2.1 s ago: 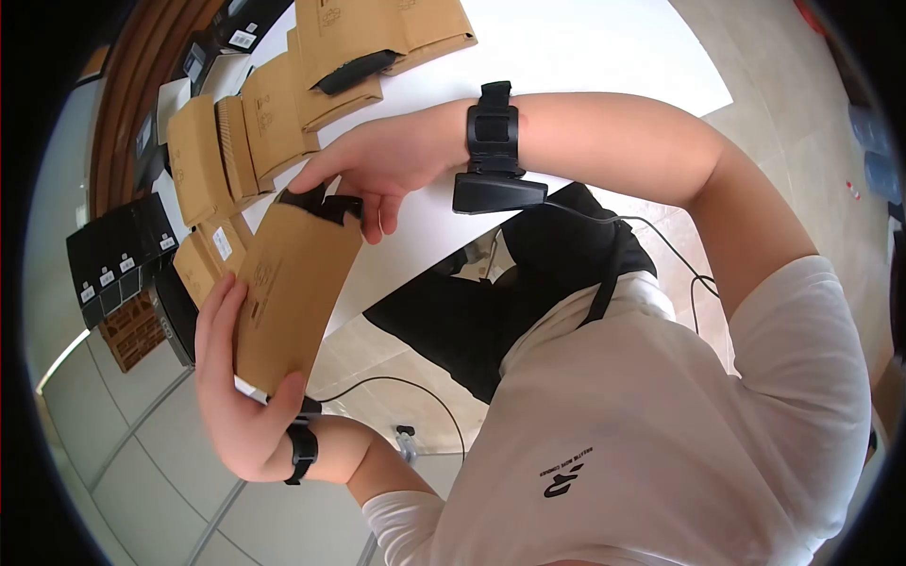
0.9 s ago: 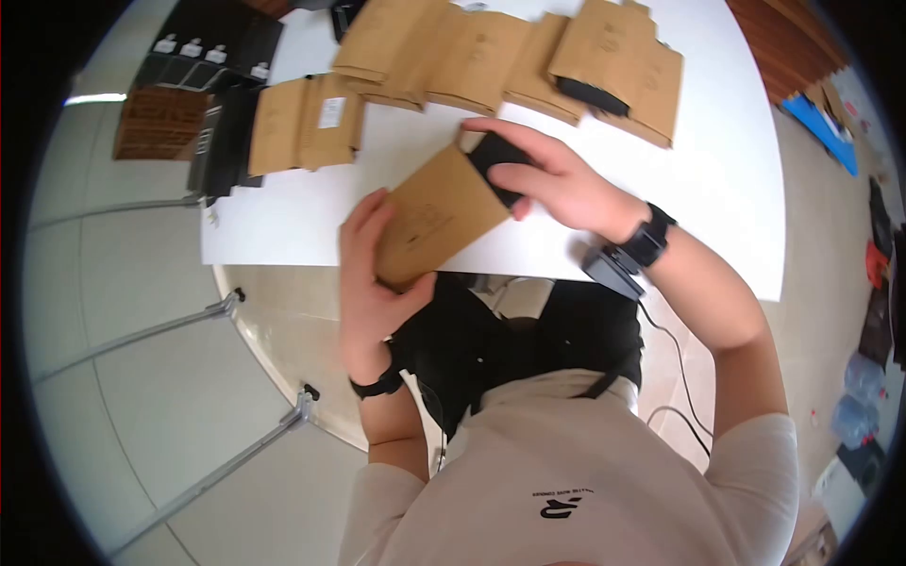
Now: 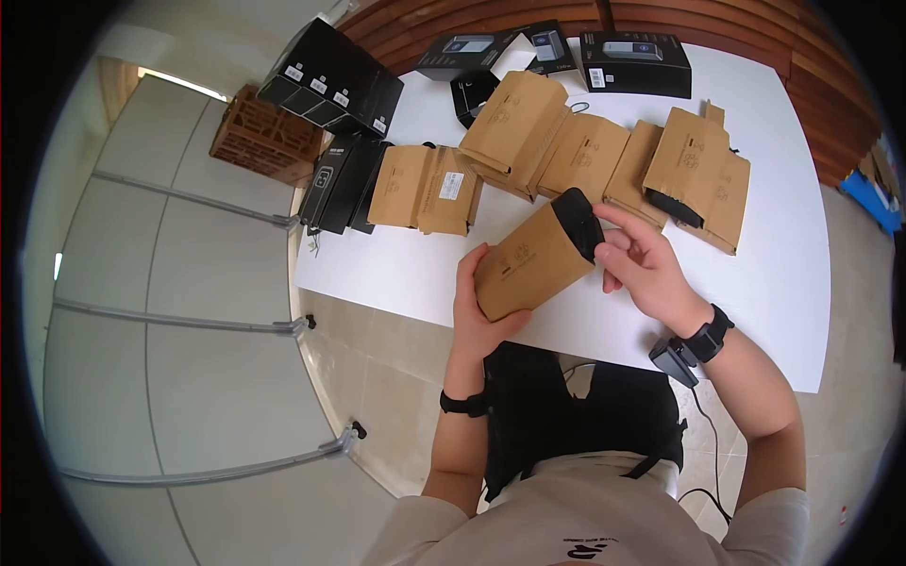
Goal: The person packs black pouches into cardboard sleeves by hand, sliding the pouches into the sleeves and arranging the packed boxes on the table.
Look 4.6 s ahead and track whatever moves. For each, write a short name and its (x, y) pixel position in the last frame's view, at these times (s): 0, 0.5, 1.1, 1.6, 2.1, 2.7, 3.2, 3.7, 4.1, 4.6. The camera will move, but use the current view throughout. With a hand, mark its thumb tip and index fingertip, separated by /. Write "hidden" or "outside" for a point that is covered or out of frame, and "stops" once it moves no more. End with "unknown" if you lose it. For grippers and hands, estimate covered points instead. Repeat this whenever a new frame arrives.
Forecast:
brown cardboard sleeve: (531, 263) (537, 270) (570, 263) (544, 188) (585, 188) (595, 173) (609, 174) (620, 161) stops
brown cardboard sleeve: (688, 161) (688, 161) (688, 161) (688, 161) (688, 161) (688, 161) (688, 161) (688, 161) (688, 161) (699, 146)
left hand: (526, 311)/(486, 245) (529, 320)/(496, 251) (563, 321)/(531, 255) (539, 243)/(495, 179) (585, 238)/(540, 173) (587, 237)/(541, 180) (596, 242)/(564, 191) (601, 241)/(558, 175) (616, 222)/(590, 156) (733, 198)/(684, 161)
right hand: (602, 252)/(594, 215) (599, 252)/(589, 241) (605, 249)/(594, 237) (612, 250)/(607, 217) (612, 257)/(605, 252) (615, 243)/(608, 223) (617, 237)/(617, 216) (616, 240)/(614, 212) (608, 252)/(601, 234) (605, 253)/(599, 241)

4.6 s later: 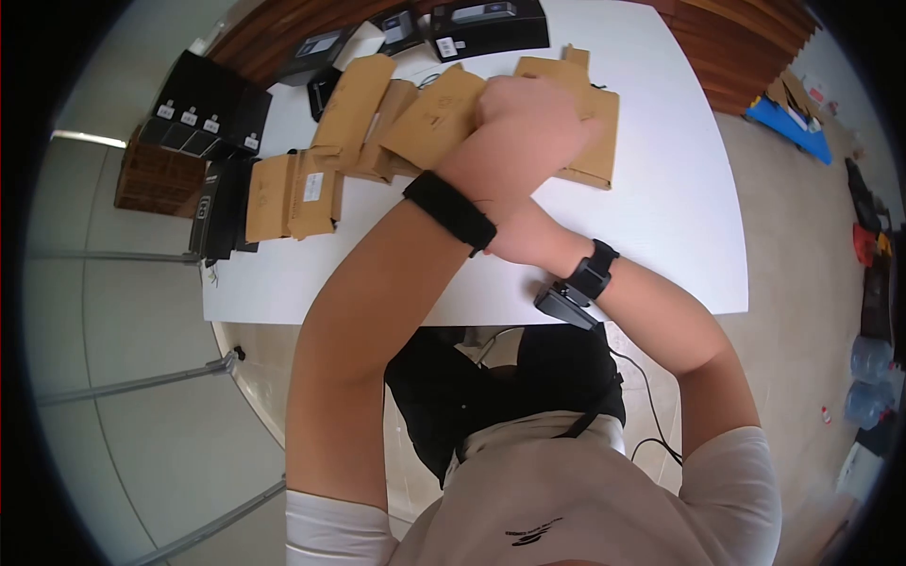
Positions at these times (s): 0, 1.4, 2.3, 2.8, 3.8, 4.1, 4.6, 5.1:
brown cardboard sleeve: (552, 88) (398, 213) (380, 272) (326, 304) (360, 284) (367, 279) (383, 275) (396, 268)
black fabric pouch with white lettering: hidden (456, 154) (448, 238) (414, 242) (425, 214) (429, 216) (423, 232) (441, 240)
left hand: (594, 129)/(533, 105) (393, 282)/(358, 179) (355, 328)/(349, 227) (313, 369)/(282, 277) (378, 318)/(323, 264) (380, 317)/(328, 260) (384, 318)/(344, 257) (387, 324)/(352, 256)
right hand: (452, 216)/(446, 205) (462, 198)/(448, 199) (454, 219)/(423, 221) (452, 201)/(446, 224) (464, 179)/(460, 188) (461, 184)/(454, 187) (440, 238)/(427, 212) (441, 261)/(424, 243)

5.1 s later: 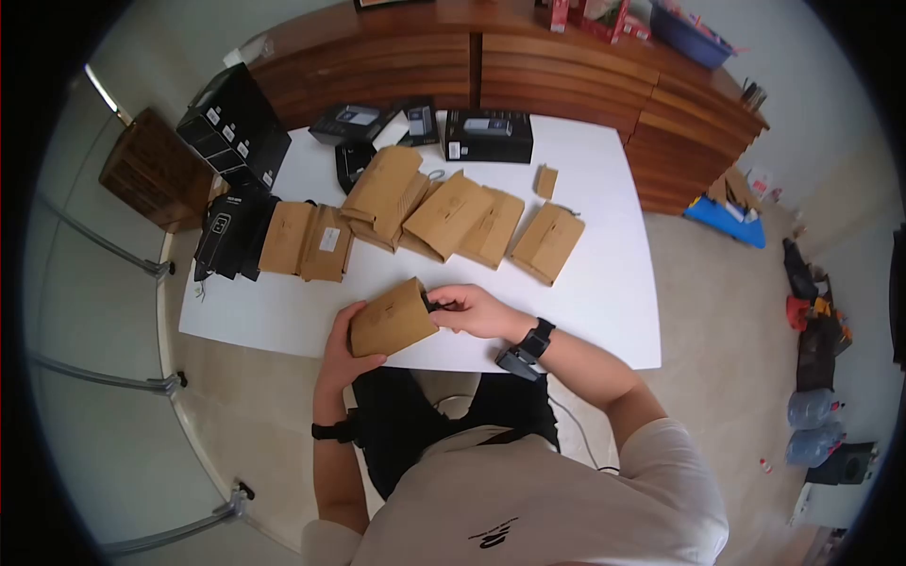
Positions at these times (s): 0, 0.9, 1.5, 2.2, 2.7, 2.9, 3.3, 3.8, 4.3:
brown cardboard sleeve: (392, 320) (409, 308) (574, 237) (525, 218) stops
black fabric pouch with white lettering: (432, 303) (499, 284) (551, 269) (515, 252) stops
left hand: (387, 359)/(364, 303) (402, 350)/(372, 297) (434, 318)/(424, 284) (425, 319)/(420, 301) (422, 317)/(417, 301) (422, 317)/(418, 303) (419, 317)/(415, 303) (386, 218)/(345, 179) (382, 214)/(356, 168)
right hand: (435, 318)/(422, 303) (442, 308)/(435, 290) (595, 226)/(598, 220) (533, 197)/(564, 192) (569, 230)/(589, 228) (586, 254)/(592, 250) (584, 262)/(582, 259) (577, 266)/(575, 268) (581, 266)/(578, 266)

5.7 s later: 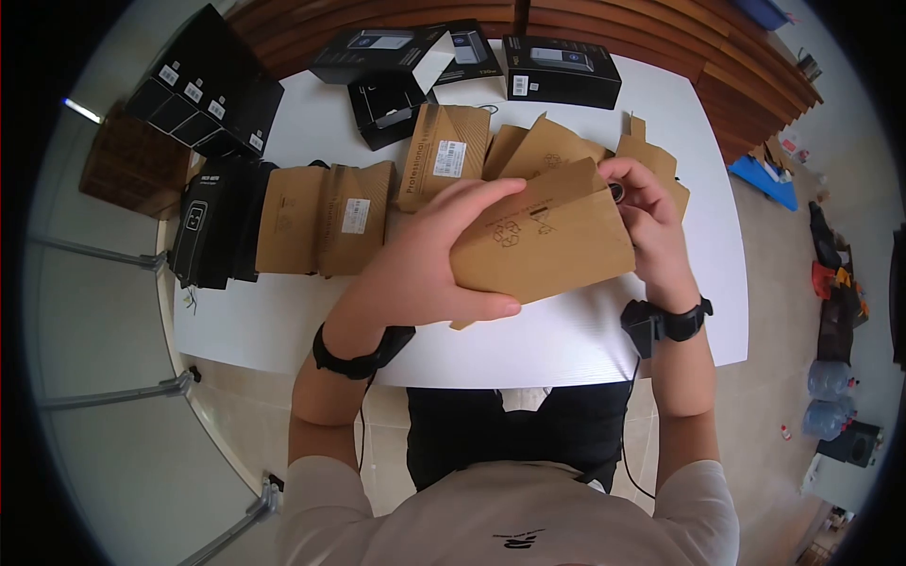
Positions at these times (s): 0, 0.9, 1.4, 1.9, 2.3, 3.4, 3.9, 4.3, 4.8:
brown cardboard sleeve: (542, 241) (563, 250) (536, 213) (473, 211) (468, 198) (410, 159) (427, 170) stops
black fabric pouch with white lettering and clip: (616, 191) hidden hidden (579, 239) (573, 216) (610, 164) (582, 184) (582, 184) (573, 186)
left hand: (501, 304)/(515, 186) (493, 255)/(500, 227) (448, 222)/(469, 242) (414, 197)/(435, 157) (405, 193)/(430, 159) (328, 162)/(381, 147) (352, 171)/(399, 146) (364, 175)/(394, 136) (359, 171)/(393, 137)
right hand: (608, 210)/(592, 177) (636, 239)/(621, 209) (629, 201)/(604, 164) (554, 262)/(547, 199) (558, 247)/(558, 194) (684, 183)/(654, 149) (656, 181)/(624, 149) (660, 179)/(627, 151) (641, 176)/(609, 159)

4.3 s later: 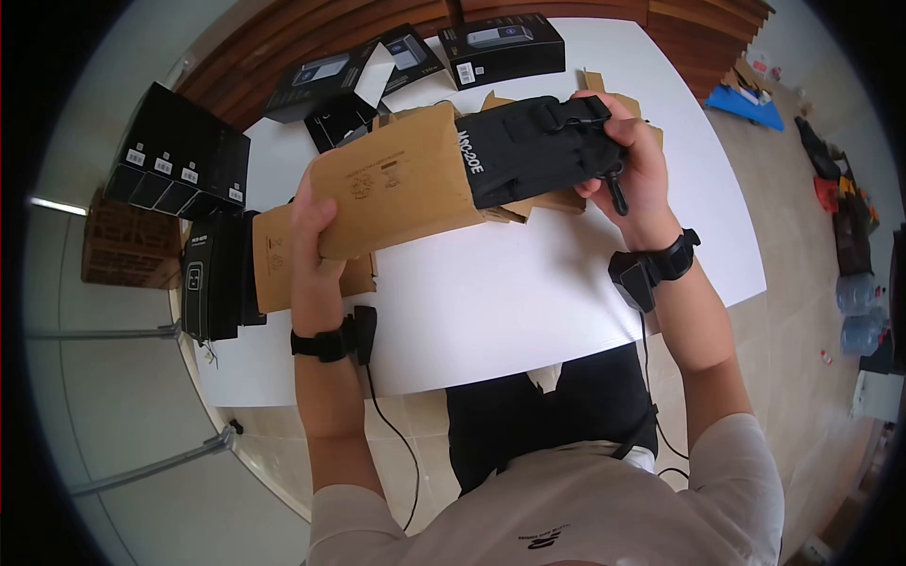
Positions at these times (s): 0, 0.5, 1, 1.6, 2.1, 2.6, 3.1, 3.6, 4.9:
brown cardboard sleeve: (392, 180) (391, 187) (371, 175) (376, 173) (371, 176) (376, 172) (406, 189) (438, 187) (453, 230)
black fabric pouch with white lettering and clip: (535, 149) (529, 153) (507, 139) (527, 103) (494, 133) (504, 140) (522, 160) (530, 155) (539, 206)
left hand: (323, 200)/(347, 155) (319, 197)/(346, 157) (302, 196)/(342, 167) (304, 192)/(336, 165) (301, 185)/(350, 169) (297, 262)/(321, 135) (364, 241)/(351, 153) (376, 273)/(377, 157) (367, 224)/(401, 185)
right hand: (612, 121)/(571, 103) (594, 124)/(556, 117) (591, 123)/(556, 111) (594, 119)/(568, 112) (568, 134)/(537, 121) (572, 132)/(549, 119) (555, 142)/(541, 119) (546, 143)/(523, 122) (517, 155)/(501, 154)

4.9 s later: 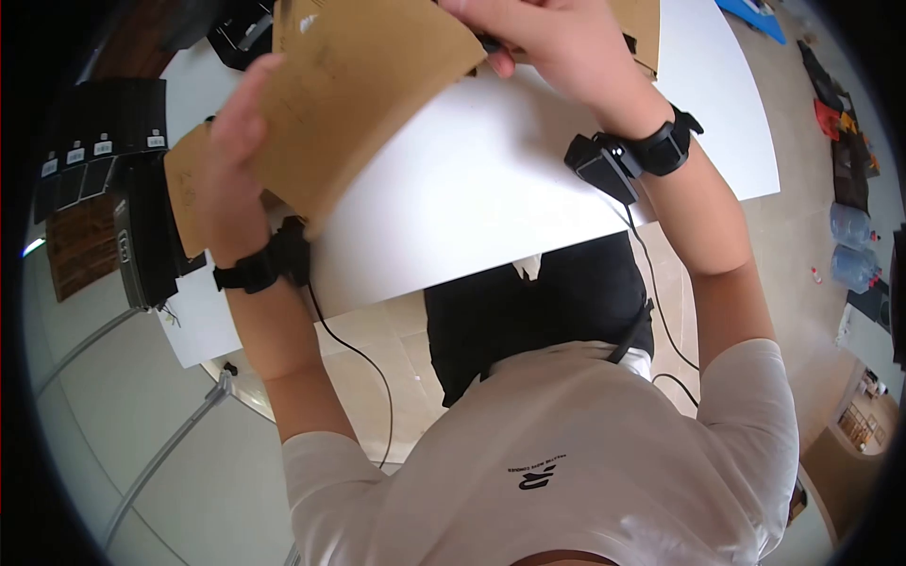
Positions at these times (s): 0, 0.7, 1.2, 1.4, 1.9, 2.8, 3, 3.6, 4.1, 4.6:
brown cardboard sleeve: (421, 36) (421, 36) outside outside outside outside outside (352, 52) (351, 198) (366, 202)
smooth black pouch: hidden hidden hidden hidden (438, 30) (436, 31) (436, 27) hidden hidden (398, 121)
brown cardboard sleeve: (361, 92) (183, 51) outside outside (314, 5) outside stops
left hand: (248, 117)/(294, 58) (161, 104)/(187, 70) (261, 37)/(273, 42) (277, 28)/(285, 34) (282, 14)/(278, 33) (207, 38)/(184, 46) (277, 80)/(277, 47) (376, 122)/(349, 61) (288, 264)/(318, 172) (283, 232)/(315, 182)
right hand: outside outside (455, 37)/outside (452, 56)/outside (502, 39)/outside (504, 30)/outside (499, 26)/outside (476, 133)/(427, 112) (499, 59)/(444, 80) (471, 124)/(441, 109)

